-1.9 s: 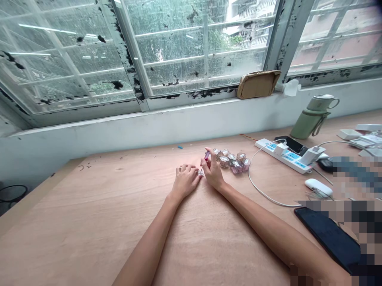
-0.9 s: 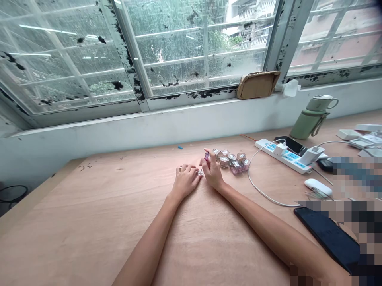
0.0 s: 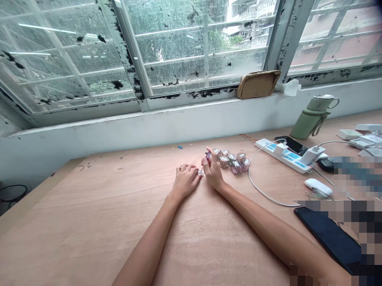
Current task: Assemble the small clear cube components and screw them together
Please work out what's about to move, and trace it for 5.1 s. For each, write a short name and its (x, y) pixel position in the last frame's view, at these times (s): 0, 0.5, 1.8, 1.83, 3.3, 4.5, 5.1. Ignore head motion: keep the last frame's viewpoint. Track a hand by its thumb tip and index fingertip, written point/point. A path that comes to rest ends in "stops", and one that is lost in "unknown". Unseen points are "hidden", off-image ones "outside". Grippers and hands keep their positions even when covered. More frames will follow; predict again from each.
small screwdriver with purple and red handle: (207, 158) (208, 158) (208, 158) (208, 158) (202, 157) (200, 160) (199, 159)
right hand: (204, 160)/(206, 149) (205, 160)/(206, 149) (205, 159)/(206, 149) (205, 159)/(207, 149) (199, 160)/(199, 165) (199, 169)/(201, 169) (200, 167)/(199, 172)

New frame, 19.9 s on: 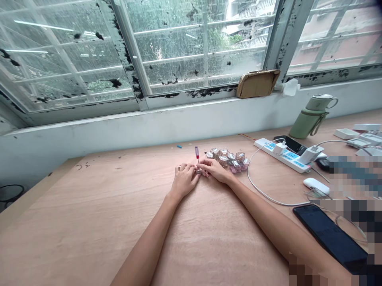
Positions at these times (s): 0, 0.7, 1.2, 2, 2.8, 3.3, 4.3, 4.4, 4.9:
small screwdriver with purple and red handle: (197, 155) (197, 155) (196, 155) (196, 155) (196, 156) (199, 154) (208, 158) (213, 162) (202, 171)
left hand: (200, 174)/(198, 171) (199, 174)/(198, 170) (199, 174)/(198, 172) (199, 174)/(198, 172) (199, 174)/(198, 171) (199, 174)/(199, 170) (191, 170)/(194, 166) (187, 171)/(191, 164) (185, 164)/(184, 161)
right hand: (198, 165)/(198, 169) (198, 165)/(198, 169) (198, 166)/(199, 170) (198, 165)/(198, 170) (197, 167)/(196, 171) (199, 166)/(196, 167) (206, 155)/(201, 158) (203, 158)/(199, 159) (191, 173)/(195, 167)

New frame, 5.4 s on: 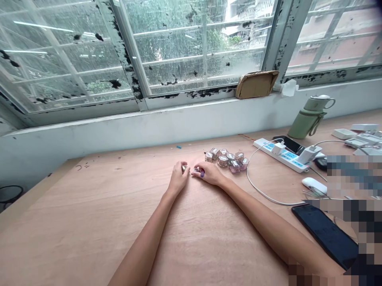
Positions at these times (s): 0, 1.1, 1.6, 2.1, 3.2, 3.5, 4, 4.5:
small screwdriver with purple and red handle: (201, 172) (203, 173) (204, 172) (205, 171) (202, 170) (200, 172) (198, 172) (178, 167)
left hand: (187, 167)/(187, 166) (192, 164)/(193, 169) (192, 162)/(192, 165) (198, 163)/(196, 162) (197, 164)/(198, 162) (195, 163)/(195, 159) (188, 161)/(186, 157) (186, 164)/(184, 160)
right hand: (191, 174)/(194, 170) (192, 172)/(194, 171) (193, 173)/(193, 172) (193, 171)/(196, 171) (192, 169)/(195, 168) (192, 169)/(194, 169) (188, 170)/(188, 162) (217, 145)/(215, 145)

